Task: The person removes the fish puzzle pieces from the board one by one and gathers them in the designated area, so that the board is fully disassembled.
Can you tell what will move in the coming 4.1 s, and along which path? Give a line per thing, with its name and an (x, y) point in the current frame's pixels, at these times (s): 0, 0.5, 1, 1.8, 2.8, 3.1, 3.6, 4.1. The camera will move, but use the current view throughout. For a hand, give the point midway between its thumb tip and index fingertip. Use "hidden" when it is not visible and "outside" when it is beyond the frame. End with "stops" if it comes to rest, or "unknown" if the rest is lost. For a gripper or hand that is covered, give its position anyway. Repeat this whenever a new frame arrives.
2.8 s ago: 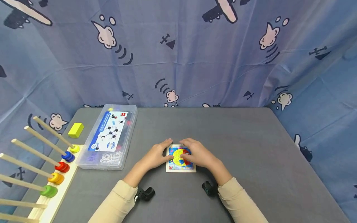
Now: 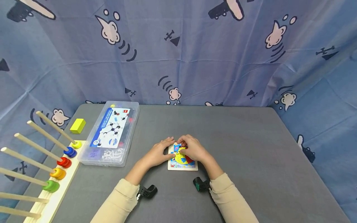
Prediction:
blue corner puzzle piece with yellow patch: (177, 148) (187, 144) (201, 140) (215, 142) stops
right hand: (184, 148) (194, 144) (208, 140) (223, 142) (223, 140) (223, 140) (223, 138) (217, 137)

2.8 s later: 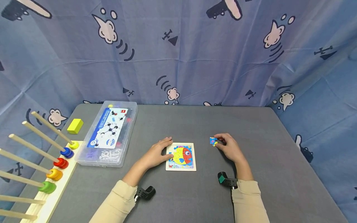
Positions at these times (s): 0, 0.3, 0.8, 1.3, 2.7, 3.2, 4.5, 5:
right hand: (221, 141) (221, 140) (221, 138) (216, 137) (182, 151) (183, 151) (186, 148) (188, 146)

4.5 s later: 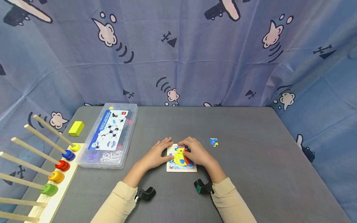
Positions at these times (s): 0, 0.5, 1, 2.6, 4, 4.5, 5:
yellow, red and blue edge puzzle piece: (181, 149) (184, 149) (197, 145) (226, 142) stops
right hand: (186, 149) (188, 147) (203, 144) (232, 141) (232, 140) (223, 141) (206, 145)

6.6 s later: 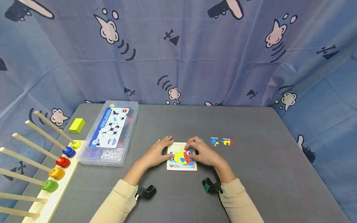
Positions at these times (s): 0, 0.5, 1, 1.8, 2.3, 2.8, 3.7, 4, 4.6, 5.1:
blue and red corner puzzle piece: (190, 151) (189, 149) (189, 149) (191, 147) (204, 144) (224, 143) (239, 143) stops
right hand: (192, 153) (192, 150) (193, 149) (196, 146) (210, 143) (230, 142) (245, 142) (246, 142) (246, 141) (242, 140)

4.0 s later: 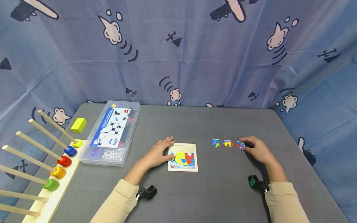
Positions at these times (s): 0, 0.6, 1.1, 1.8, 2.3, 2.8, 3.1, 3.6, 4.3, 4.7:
right hand: (247, 144) (247, 143) (243, 142) (213, 148) (188, 155) (180, 156) stops

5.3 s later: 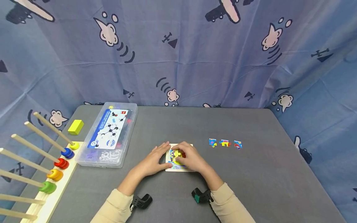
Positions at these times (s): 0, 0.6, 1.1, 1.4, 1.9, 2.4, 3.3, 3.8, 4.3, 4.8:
yellow and blue fish-tail puzzle piece: (175, 154) (196, 152) (213, 153) stops
right hand: (180, 153) (200, 151) (216, 152) (219, 153) (219, 153) (219, 153) (218, 151) (209, 151) (193, 153) (184, 154)

